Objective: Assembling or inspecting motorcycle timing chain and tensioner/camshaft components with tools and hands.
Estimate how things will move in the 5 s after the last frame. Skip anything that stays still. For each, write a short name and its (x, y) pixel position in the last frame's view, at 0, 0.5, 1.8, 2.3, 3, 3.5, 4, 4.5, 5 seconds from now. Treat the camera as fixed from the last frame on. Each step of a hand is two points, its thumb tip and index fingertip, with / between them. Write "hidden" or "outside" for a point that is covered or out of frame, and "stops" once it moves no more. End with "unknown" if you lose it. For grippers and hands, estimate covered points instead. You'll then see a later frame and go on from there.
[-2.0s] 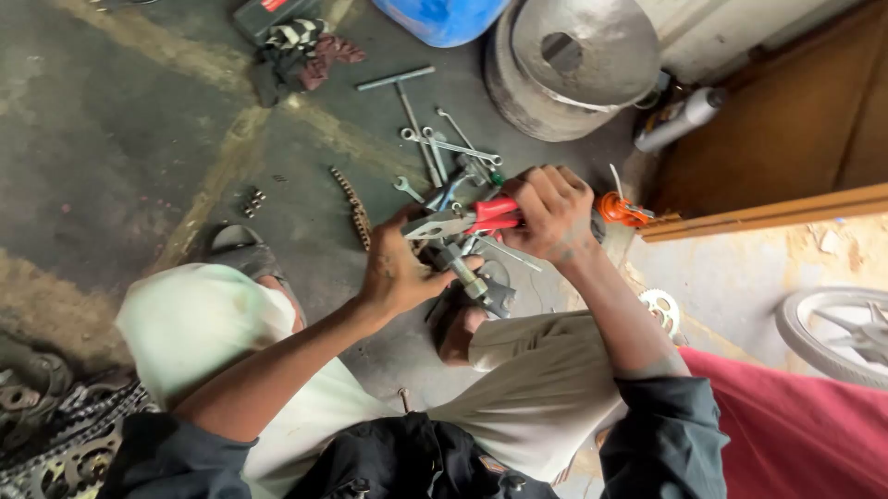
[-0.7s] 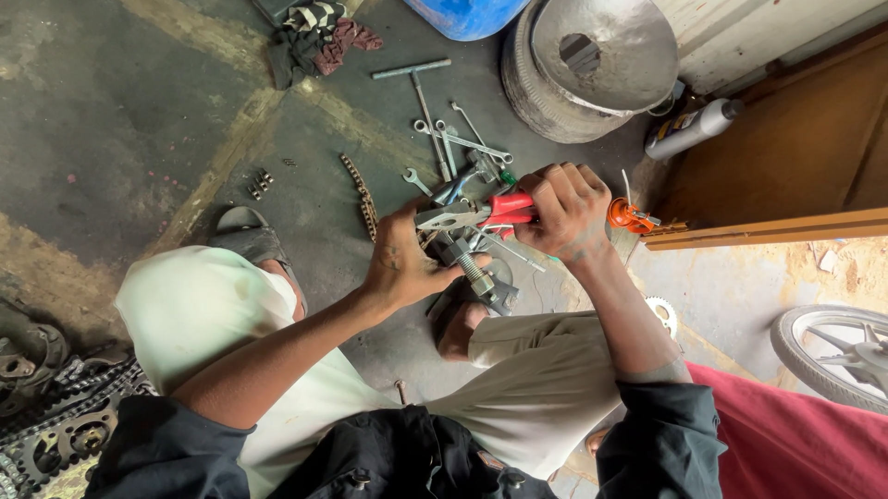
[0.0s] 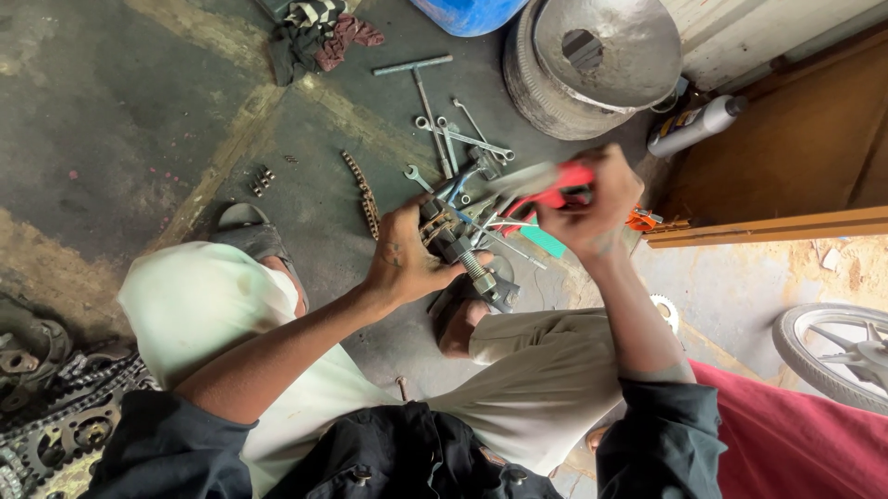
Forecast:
red-handled pliers: (544, 182) (496, 212) (486, 197) (407, 253) stops
chain breaker tool: (458, 249) (454, 250) (453, 250) (435, 217) (440, 226) (472, 244) (485, 249) (474, 271) (463, 275)
short rusty roller chain piece: (437, 227) (435, 230) (433, 225) (407, 203) (409, 216) (441, 244) (461, 250) (454, 269) (453, 271)
left hand: (485, 262)/(449, 216) (477, 265)/(455, 212) (477, 263)/(440, 228) (456, 218)/(413, 194) (444, 221)/(413, 189) (465, 259)/(446, 219) (480, 266)/(469, 231) (459, 304)/(463, 229) (471, 294)/(444, 266)
right hand: (537, 180)/(569, 167) (526, 198)/(546, 191) (486, 220)/(496, 200) (500, 167)/(487, 211) (480, 223)/(473, 232) (493, 218)/(479, 191) (499, 222)/(484, 231) (484, 237)/(492, 252) (468, 236)/(482, 264)

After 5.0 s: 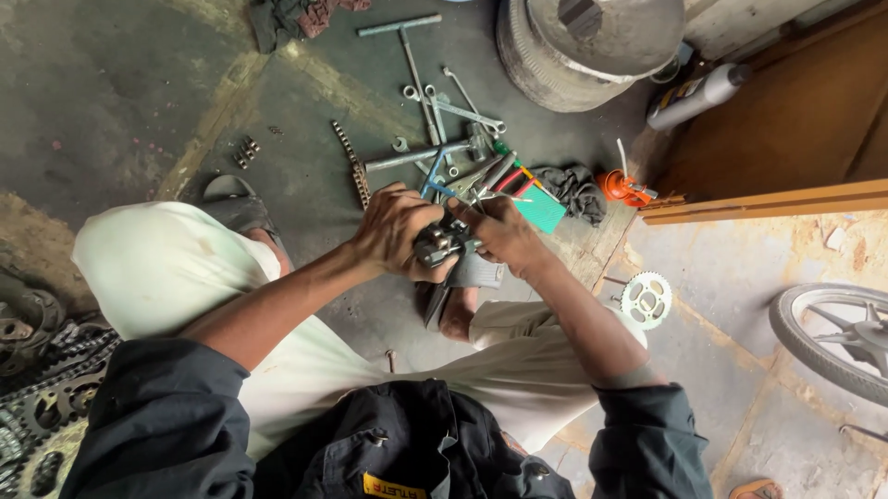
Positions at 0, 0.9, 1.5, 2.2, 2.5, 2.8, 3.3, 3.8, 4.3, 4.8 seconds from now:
chain breaker tool: (447, 243) (456, 242) (458, 245) (469, 181) (451, 209) (460, 239) (457, 250) (466, 227) (461, 221) (453, 235)
short rusty roller chain piece: (436, 238) (446, 238) (450, 241) (442, 217) (438, 205) (434, 238) (414, 253) (438, 239) (435, 240) (421, 244)
left hand: (453, 262)/(427, 234) (472, 263)/(434, 241) (475, 270)/(436, 236) (449, 182)/(445, 191) (475, 222)/(474, 220) (467, 269)/(462, 249) (453, 279)/(447, 247) (460, 295)/(444, 213) (454, 297)/(433, 224) (441, 303)/(451, 230)
right hand: (451, 202)/(466, 231) (453, 212)/(452, 224) (458, 219)/(463, 222) (480, 157)/(490, 172) (479, 159)/(518, 194) (478, 215)/(508, 224) (449, 275)/(449, 237) (466, 283)/(442, 255) (461, 275)/(439, 258) (444, 270)/(419, 276)

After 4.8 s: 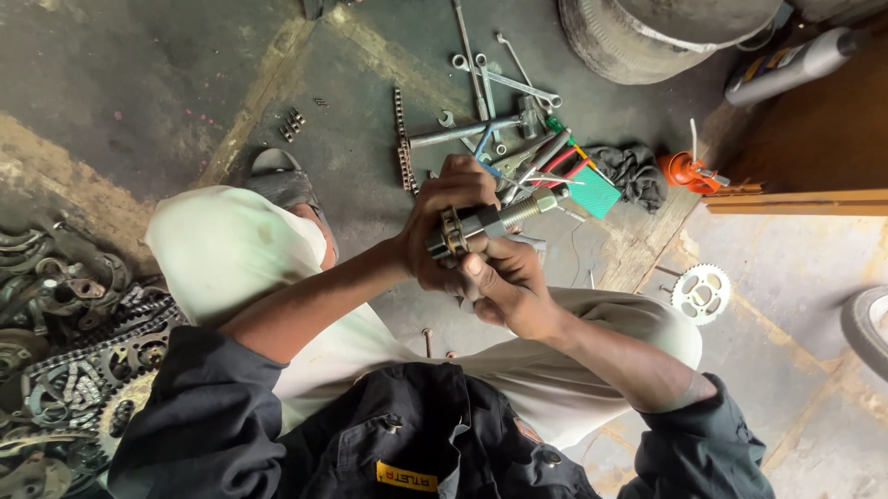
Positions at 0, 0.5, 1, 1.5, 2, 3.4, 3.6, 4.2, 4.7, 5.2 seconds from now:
chain breaker tool: (488, 225) (490, 222) (514, 196) (510, 183) (499, 193) (495, 177) (495, 177) (493, 169) (501, 172) (493, 155)
short rusty roller chain piece: (454, 233) (450, 218) (480, 188) (475, 171) (464, 172) (458, 148) (459, 148) (459, 137) (465, 140) (449, 170)
left hand: (470, 296)/(486, 220) (454, 247)/(497, 208) (469, 201)/(480, 210) (465, 192)/(481, 184) (456, 184)/(472, 179) (452, 162)/(469, 155) (454, 159)/(471, 155) (450, 142)/(469, 143) (458, 150)/(473, 144) (443, 122)/(463, 136)
right hand: (477, 260)/(452, 264) (454, 261)/(434, 256) (475, 224)/(458, 223) (470, 215)/(454, 214) (457, 227)/(463, 208) (525, 210)/(539, 174) (546, 208)/(542, 172) (533, 207)/(543, 162) (544, 211)/(544, 162) (511, 288)/(526, 204)

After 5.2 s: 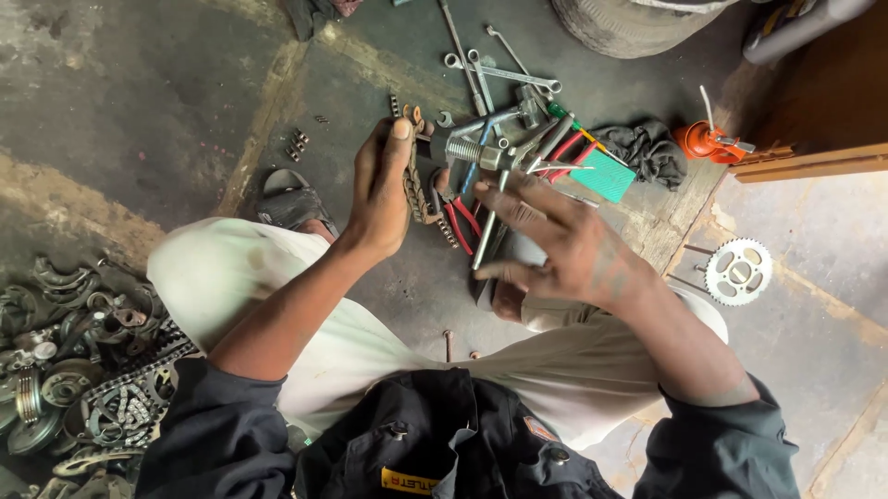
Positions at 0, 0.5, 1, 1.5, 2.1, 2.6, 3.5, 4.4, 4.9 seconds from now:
chain breaker tool: (450, 148) (458, 165) (457, 187) (456, 181) (455, 191) (454, 179) (437, 157) (432, 158) (444, 162)
short rusty roller chain piece: (415, 169) (417, 161) (415, 177) (416, 171) (416, 176) (420, 170) (395, 156) (385, 153) (408, 152)
left hand: (398, 123)/(426, 133) (458, 190)/(441, 155) (466, 212)/(435, 155) (464, 206)/(426, 162) (461, 212)/(435, 179) (468, 202)/(441, 158) (448, 175)/(428, 142) (438, 178)/(413, 161) (462, 183)/(431, 150)
right hand: (486, 278)/(483, 193) (503, 236)/(482, 208) (485, 273)/(493, 221) (495, 296)/(503, 216) (465, 300)/(475, 222) (474, 283)/(489, 199) (464, 196)/(477, 129) (518, 152)/(481, 112) (480, 193)/(472, 156)

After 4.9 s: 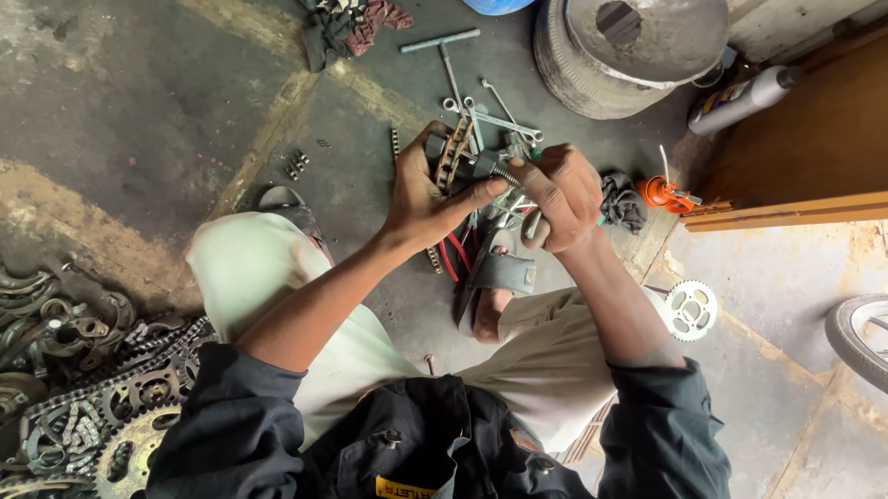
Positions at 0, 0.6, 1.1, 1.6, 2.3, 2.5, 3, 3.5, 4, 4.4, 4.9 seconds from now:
chain breaker tool: (487, 165) (489, 124) (501, 141) (486, 163) (487, 161) (483, 148) (469, 157) (503, 207) (497, 201) (503, 207) (500, 215)
short rusty roller chain piece: (452, 152) (453, 116) (473, 133) (458, 152) (454, 144) (442, 137) (427, 142) (487, 197) (476, 197) (489, 201) (490, 211)
left hand: (501, 186)/(472, 155) (514, 148)/(462, 104) (513, 153)/(469, 124) (499, 197)/(479, 147) (496, 191)/(481, 139) (487, 173)/(463, 139) (479, 176)/(440, 148) (508, 220)/(485, 185) (501, 219)/(477, 183) (500, 219)/(489, 188) (509, 237)/(494, 201)
right hand: (520, 195)/(517, 160) (526, 175)/(525, 114) (563, 157)/(514, 143) (516, 198)/(516, 163) (492, 212)/(505, 155) (535, 210)/(508, 147) outside/(641, 25) (520, 179)/(508, 186) (530, 161)/(508, 163) (522, 159)/(525, 195) (505, 180)/(504, 205)

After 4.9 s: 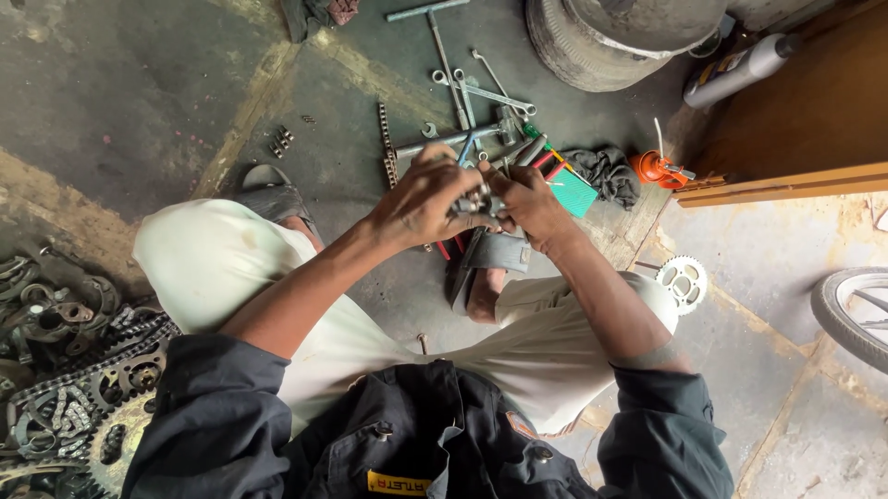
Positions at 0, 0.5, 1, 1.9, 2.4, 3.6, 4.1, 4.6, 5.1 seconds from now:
chain breaker tool: (481, 204) (474, 205) (465, 178) (466, 146) (466, 163) (490, 154) (497, 150) (496, 147) (505, 142)
short rusty roller chain piece: (470, 200) (467, 203) (460, 179) (445, 183) (434, 186) (447, 167) (461, 156) (460, 153) (468, 153)
left hand: (491, 227)/(474, 189) (502, 233)/(471, 193) (493, 179)/(461, 173) (466, 114)/(459, 146) (446, 116)/(458, 145) (454, 143)/(455, 141) (460, 136)/(482, 126) (460, 132)/(477, 122) (467, 132)/(468, 111)
right hand: (485, 167)/(486, 193) (479, 180)/(479, 182) (475, 165)/(474, 157) (495, 109)/(512, 136) (512, 159)/(504, 154) (511, 172)/(508, 167) (521, 170)/(522, 150) (517, 171)/(516, 149) (526, 165)/(524, 152)

